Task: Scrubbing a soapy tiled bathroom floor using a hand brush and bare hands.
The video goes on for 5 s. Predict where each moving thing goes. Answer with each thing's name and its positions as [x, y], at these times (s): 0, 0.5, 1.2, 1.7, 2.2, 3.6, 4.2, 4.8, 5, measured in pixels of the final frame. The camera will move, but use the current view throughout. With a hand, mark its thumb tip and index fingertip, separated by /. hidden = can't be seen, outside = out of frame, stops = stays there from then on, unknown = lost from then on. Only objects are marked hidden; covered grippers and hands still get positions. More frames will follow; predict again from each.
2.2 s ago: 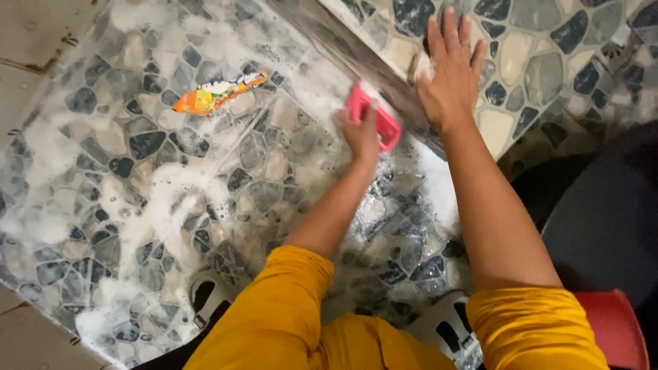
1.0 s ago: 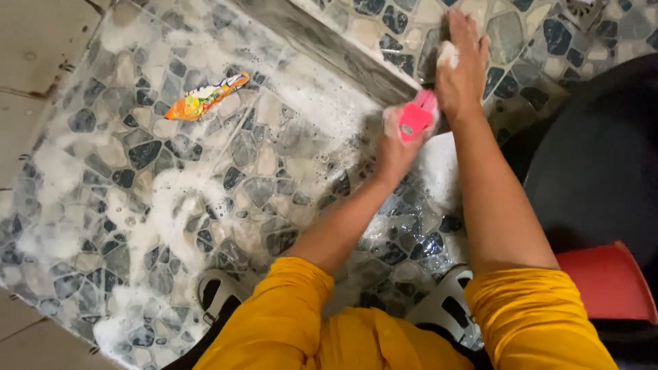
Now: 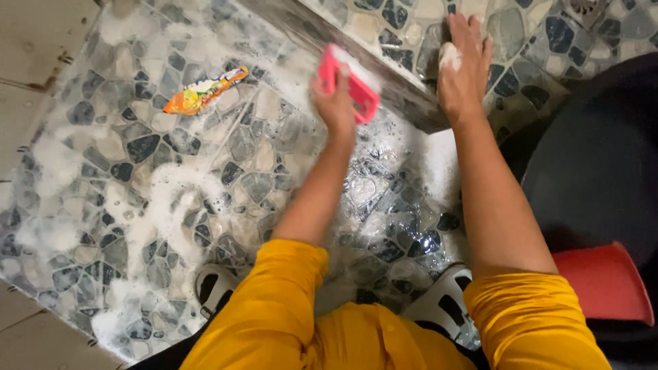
pink scrub brush: [350, 83] [383, 104] [365, 64] [279, 26] [349, 76] [295, 59] [279, 33] [336, 76] [331, 67]
left hand: [341, 69]/[316, 72] [374, 97]/[367, 97] [373, 78]/[348, 71] [280, 10]/[265, 22] [342, 64]/[334, 72] [288, 39]/[272, 52] [280, 29]/[258, 37] [348, 72]/[327, 73] [342, 64]/[328, 67]
right hand: [446, 53]/[447, 15] [433, 57]/[439, 19] [390, 73]/[396, 21] [394, 63]/[395, 11] [382, 73]/[378, 16] [368, 67]/[378, 7] [371, 55]/[375, 3] [406, 30]/outside [415, 32]/outside

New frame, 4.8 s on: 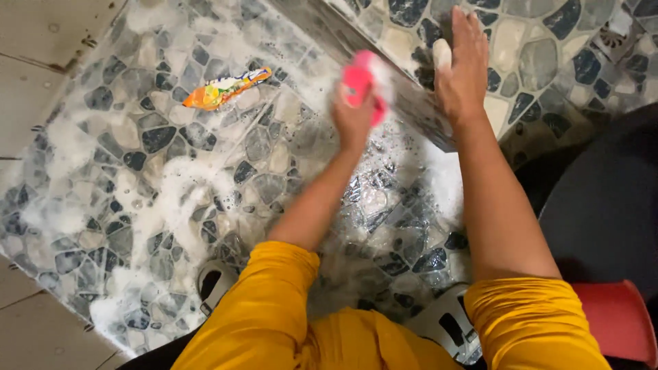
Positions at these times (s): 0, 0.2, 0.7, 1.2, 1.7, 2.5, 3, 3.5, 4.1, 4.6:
pink scrub brush: [364, 87] [360, 78] [363, 78] [393, 106] [390, 113] [366, 92] [383, 104] [387, 120] [379, 110] [360, 82]
left hand: [376, 84]/[355, 84] [371, 76]/[356, 77] [377, 83]/[355, 77] [410, 116]/[376, 98] [404, 114]/[378, 109] [357, 75]/[355, 77] [374, 86]/[378, 99] [383, 103]/[376, 107] [375, 94]/[367, 98] [356, 70]/[351, 79]
right hand: [443, 51]/[456, 8] [452, 53]/[459, 6] [483, 67]/[488, 25] [485, 60]/[485, 25] [455, 70]/[454, 34] [433, 73]/[443, 33] [421, 97]/[434, 51] [421, 89]/[422, 35] [422, 66]/[424, 18] [412, 65]/[415, 6]

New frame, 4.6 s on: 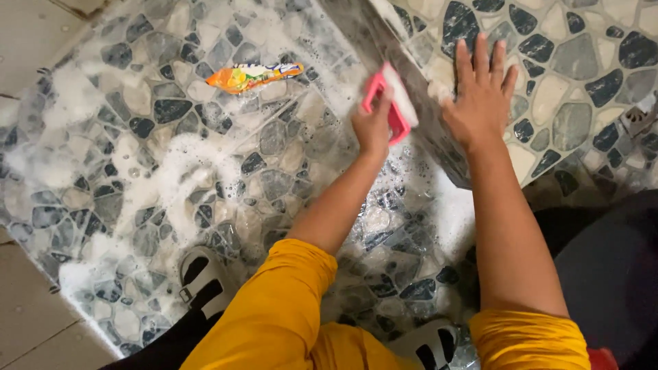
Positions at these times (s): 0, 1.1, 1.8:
pink scrub brush: [389, 104] [376, 91] [388, 119]
left hand: [388, 91]/[379, 98] [369, 71]/[360, 70] [386, 102]/[377, 93]
right hand: [444, 99]/[460, 43] [435, 70]/[454, 14] [438, 67]/[454, 10]

